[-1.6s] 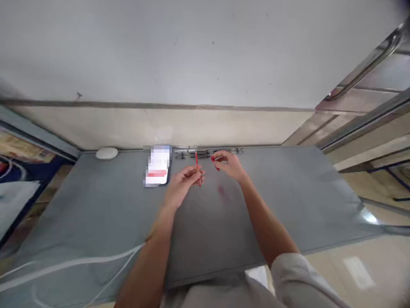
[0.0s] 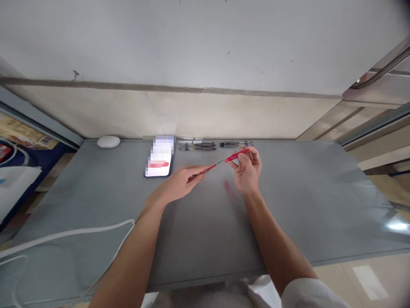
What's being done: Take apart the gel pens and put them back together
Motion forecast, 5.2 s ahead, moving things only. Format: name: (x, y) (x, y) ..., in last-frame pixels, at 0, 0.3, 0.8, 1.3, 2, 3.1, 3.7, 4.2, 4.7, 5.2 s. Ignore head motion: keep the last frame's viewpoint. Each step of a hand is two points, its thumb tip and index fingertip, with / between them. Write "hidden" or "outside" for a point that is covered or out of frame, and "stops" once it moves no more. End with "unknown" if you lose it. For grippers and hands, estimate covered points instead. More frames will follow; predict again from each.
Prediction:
red gel pen barrel with refill: (201, 173) (203, 174) (203, 175) (204, 170) (207, 178) (207, 175) (208, 175) (212, 181) (209, 178) (208, 174)
red pen grip section: (234, 157) (236, 155) (228, 158) (220, 160) (220, 165) (220, 163) (220, 163) (224, 167) (223, 164) (221, 164)
left hand: (202, 176)/(211, 167) (203, 176)/(212, 168) (205, 176)/(213, 169) (212, 172)/(215, 171) (213, 178)/(217, 179) (214, 175)/(216, 170) (215, 177)/(216, 173) (217, 180)/(220, 180) (217, 178)/(219, 176) (215, 175)/(217, 173)
right hand: (240, 155)/(246, 152) (241, 154)/(248, 150) (231, 158)/(237, 153) (224, 156)/(229, 154) (223, 159)/(227, 155) (226, 156)/(230, 157) stops

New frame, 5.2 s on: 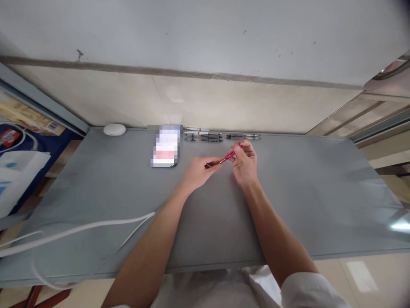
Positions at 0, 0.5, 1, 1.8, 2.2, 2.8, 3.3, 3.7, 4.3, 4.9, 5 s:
red gel pen barrel with refill: (215, 165) (219, 167) (220, 172) (218, 170) (215, 166) (217, 168) (218, 170) (218, 166) stops
left hand: (223, 165)/(224, 164) (225, 169)/(226, 167) (226, 171)/(229, 171) (225, 171)/(227, 170) (222, 167)/(226, 166) (224, 169)/(225, 166) (223, 169)/(225, 173) (226, 169)/(226, 167) (225, 169)/(228, 170) (224, 167)/(227, 164) (224, 167)/(226, 162)

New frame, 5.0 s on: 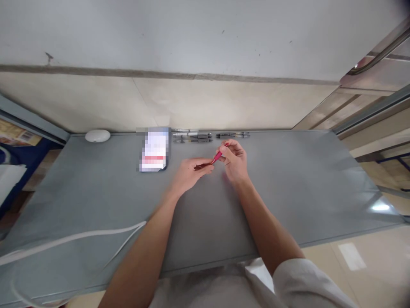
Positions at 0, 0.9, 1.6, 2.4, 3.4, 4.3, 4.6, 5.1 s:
red gel pen barrel with refill: (206, 166) (202, 146) (228, 142) (238, 152) (235, 150) stops
red pen grip section: (218, 156) (182, 135) (212, 153) (219, 153) (216, 153) stops
left hand: (213, 168)/(215, 163) (202, 145)/(201, 145) (202, 159)/(204, 150) (208, 169)/(203, 151) stops
right hand: (221, 148)/(226, 147) (212, 156)/(211, 152) (242, 134)/(235, 138) (252, 147)/(245, 156) (251, 145)/(242, 153) (247, 146)/(242, 154) stops

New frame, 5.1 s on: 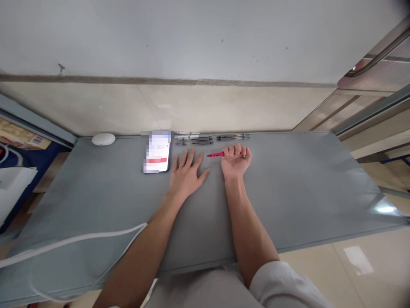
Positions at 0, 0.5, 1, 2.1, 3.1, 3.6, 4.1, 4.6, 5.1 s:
red gel pen barrel with refill: (234, 153) (232, 156) (227, 154) (235, 139) (242, 140) stops
red pen grip section: (215, 155) (214, 158) (214, 158) (223, 143) stops
black gel pen clear barrel: (186, 143) (186, 143) (186, 143) (186, 143) (186, 143) (188, 142) (188, 146) (200, 157) (204, 161)
black pen grip section: (205, 143) (205, 143) (205, 143) (205, 143) (205, 143) (204, 142) (203, 143) (214, 146) (219, 150)
left hand: (208, 170)/(203, 154) (208, 166)/(206, 153) (207, 163)/(210, 160) (208, 161)/(207, 152) (204, 168)/(204, 155) (199, 151)/(199, 143) (195, 148)/(198, 146) (207, 155)/(210, 154) (215, 164)/(215, 162)
right hand: (247, 148)/(243, 156) (251, 148)/(240, 156) (239, 145)/(233, 145) (235, 140)/(228, 142) (217, 167)/(213, 157) (217, 167)/(213, 156) (216, 165)/(212, 157) (222, 151)/(218, 149) (223, 147)/(227, 145)

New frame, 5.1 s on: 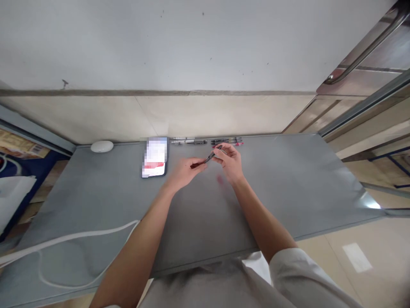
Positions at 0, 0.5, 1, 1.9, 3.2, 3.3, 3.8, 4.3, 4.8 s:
black gel pen clear barrel: (199, 164) (204, 168) (203, 172) (204, 173) (201, 169) (201, 169) (203, 167) (202, 172) (200, 173)

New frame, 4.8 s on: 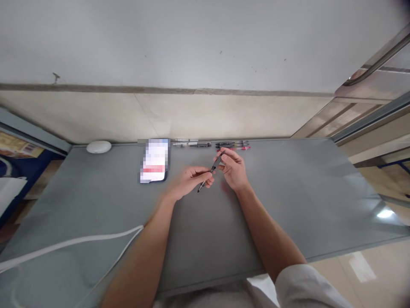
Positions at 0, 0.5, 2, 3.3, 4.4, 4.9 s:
black gel pen clear barrel: (204, 181) (202, 184) (193, 173) (206, 179) (201, 169) (203, 170)
black pen grip section: (217, 162) (218, 158) (204, 150) (210, 152) stops
black ink refill: hidden (211, 169) (197, 159) (218, 164) (222, 171) (223, 167)
left hand: (213, 175)/(214, 180) (211, 175)/(216, 173) (197, 166)/(199, 161) (214, 173)/(215, 167) (200, 163)/(200, 156) (204, 167)/(203, 158)
right hand: (222, 157)/(222, 151) (223, 153)/(224, 148) (209, 155)/(202, 157) (223, 159)/(227, 156) (227, 163)/(224, 160) (228, 160)/(228, 158)

